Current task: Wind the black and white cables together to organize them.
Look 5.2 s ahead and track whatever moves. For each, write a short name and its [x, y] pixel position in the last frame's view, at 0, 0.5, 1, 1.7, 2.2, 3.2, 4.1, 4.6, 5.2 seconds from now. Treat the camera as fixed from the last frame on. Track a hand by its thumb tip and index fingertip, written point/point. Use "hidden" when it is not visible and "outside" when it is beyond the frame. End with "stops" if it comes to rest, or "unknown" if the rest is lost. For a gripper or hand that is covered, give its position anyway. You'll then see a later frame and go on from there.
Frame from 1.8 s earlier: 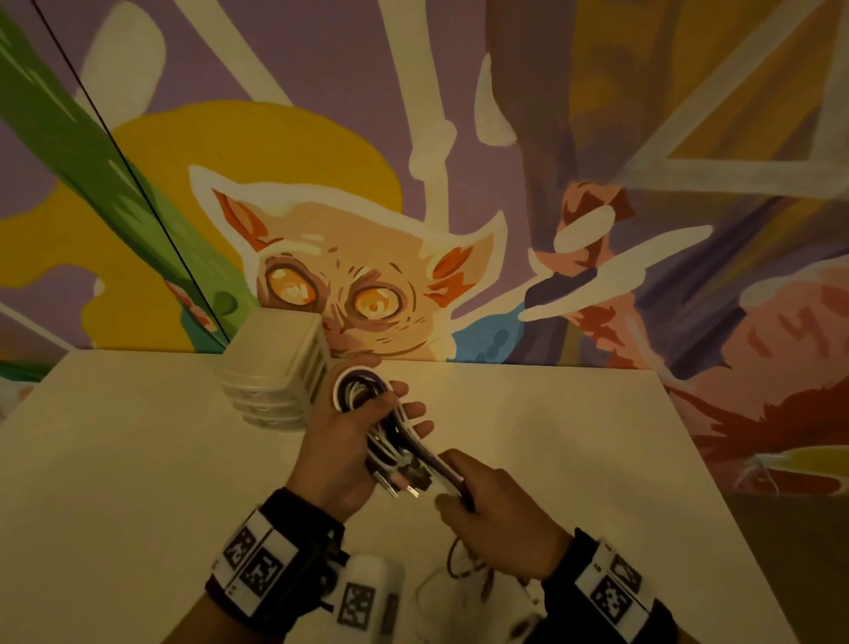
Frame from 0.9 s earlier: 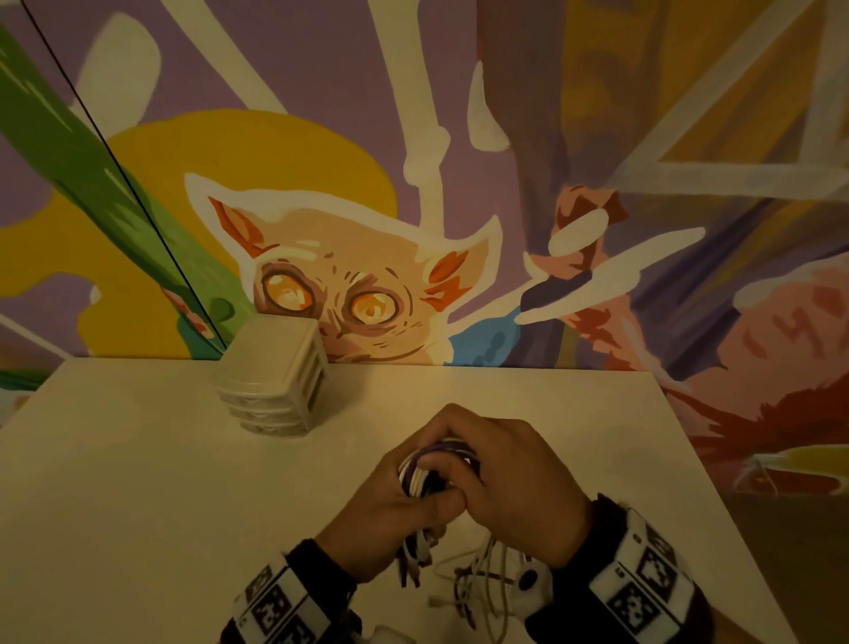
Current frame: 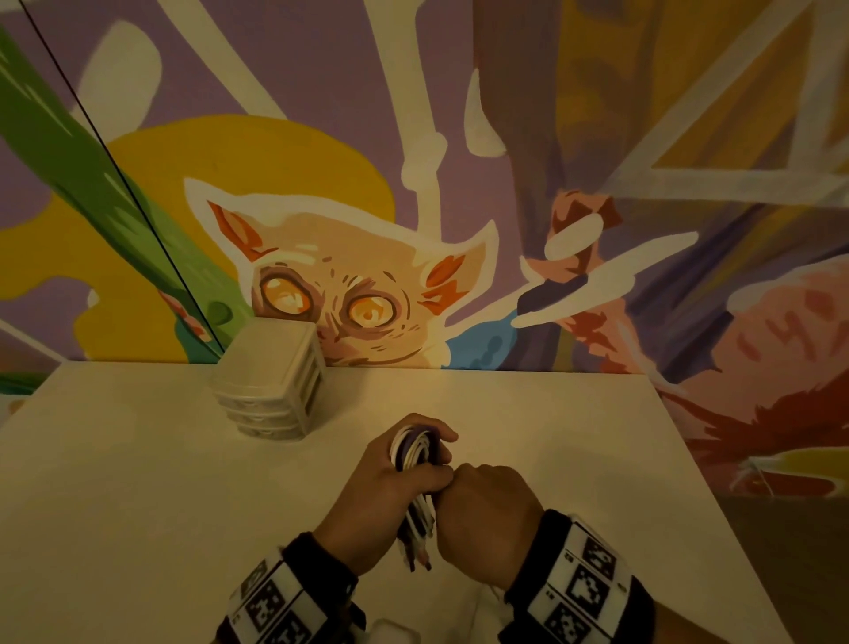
bundle of black and white cables: [417, 491] [345, 440] [382, 460] [387, 532] [384, 472] [405, 492] [402, 492] [358, 478] [386, 535]
left hand: [451, 476]/[460, 445] [348, 386]/[345, 396] [402, 410]/[392, 405] [425, 478]/[424, 496] [404, 461]/[407, 428] [412, 474]/[427, 438] [429, 488]/[437, 444] [368, 426]/[363, 424] [417, 474]/[416, 488]
right hand: [459, 594]/[460, 550] [434, 507]/[447, 506] [426, 545]/[440, 450] [429, 510]/[404, 505] [452, 487]/[469, 479] [430, 484]/[433, 408] [424, 519]/[428, 523] [417, 527]/[415, 500] [422, 522]/[404, 507]

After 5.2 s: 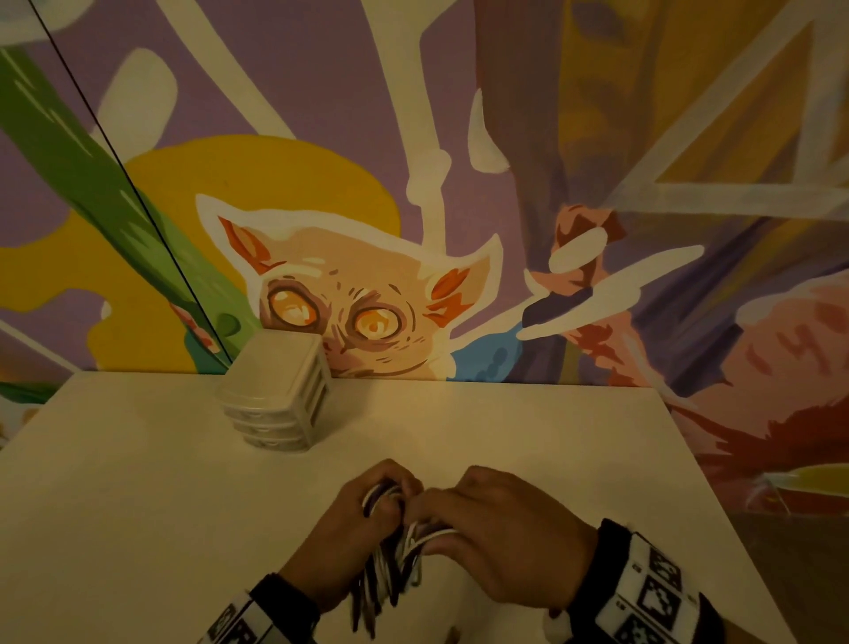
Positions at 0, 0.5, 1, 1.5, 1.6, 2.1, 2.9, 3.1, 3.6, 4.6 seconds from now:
bundle of black and white cables: [387, 551] [401, 545] [399, 533] [392, 531] [390, 525] [389, 527] [416, 511] [401, 497] [414, 499] [400, 536]
left hand: [419, 490]/[418, 503] [431, 535]/[431, 509] [424, 518]/[437, 472] [418, 511]/[423, 472] [416, 503]/[420, 466] [416, 501]/[419, 472] [436, 521]/[452, 473] [419, 495]/[431, 463] [458, 510]/[450, 438] [434, 537]/[448, 502]
right hand: [423, 539]/[405, 523] [431, 509]/[412, 468] [439, 509]/[416, 467] [417, 536]/[435, 504] [417, 535]/[423, 518] [409, 544]/[390, 534] [443, 492]/[415, 458] [436, 495]/[418, 471] [432, 512]/[420, 513] [420, 508]/[426, 487]

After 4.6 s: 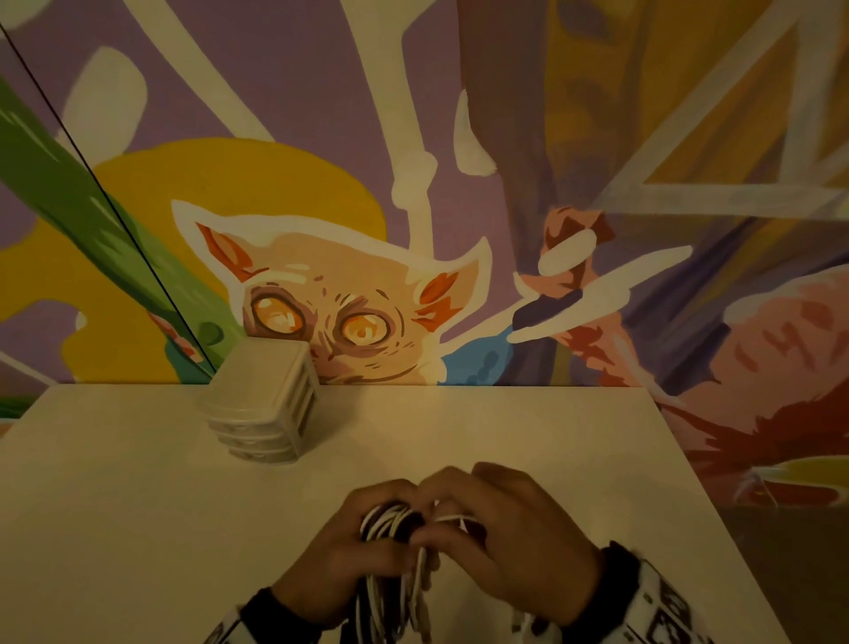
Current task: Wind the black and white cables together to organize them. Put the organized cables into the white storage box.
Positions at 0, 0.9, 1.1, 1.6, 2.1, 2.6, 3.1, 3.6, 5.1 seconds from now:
bundle of black and white cables: [389, 564] [389, 553] [395, 542] [346, 525] [266, 526] [226, 464] [233, 451] stops
translucent white storage box drawer: [248, 429] [248, 429] [248, 429] [248, 429] [248, 429] [248, 429] [248, 429] [242, 428] [237, 454]
left hand: [424, 562]/[439, 523] [413, 535]/[432, 481] [423, 515]/[430, 444] [359, 488]/[361, 445] [281, 465]/[281, 476] [236, 430]/[249, 439] [236, 420]/[250, 428] [241, 423]/[256, 431] [261, 429]/[239, 422]
right hand: [409, 535]/[415, 511] [457, 481]/[459, 473] [432, 512]/[423, 505] [417, 540]/[412, 535] [334, 567]/[348, 555] [246, 400]/[243, 389] [257, 415]/[254, 400] [256, 421]/[252, 400] [239, 409]/[255, 403]

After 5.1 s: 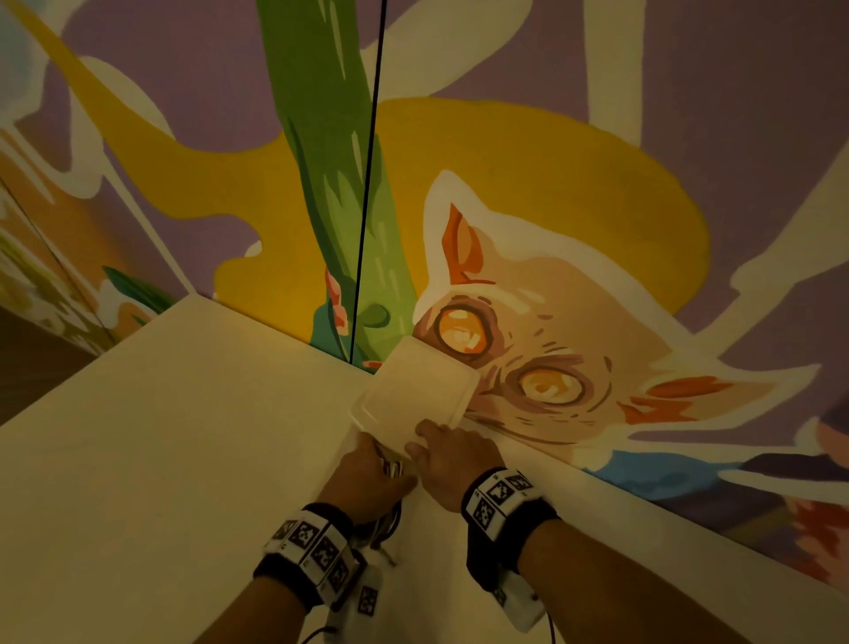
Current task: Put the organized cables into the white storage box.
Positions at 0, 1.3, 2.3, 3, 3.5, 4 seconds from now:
bundle of black and white cables: [387, 494] [377, 483] [401, 463] [383, 451] [383, 451] hidden
translucent white storage box drawer: [358, 465] [353, 487] [372, 444] [371, 443] [376, 455] [392, 450]
left hand: [416, 469]/[389, 444] [392, 605]/[389, 485] [387, 526]/[392, 483] [367, 518]/[380, 470] [388, 507]/[356, 464] [406, 479]/[388, 441]
right hand: [410, 443]/[419, 434] [398, 476]/[422, 432] [410, 472]/[413, 433] [400, 473]/[412, 436] [426, 474]/[415, 432] [436, 484]/[424, 426]

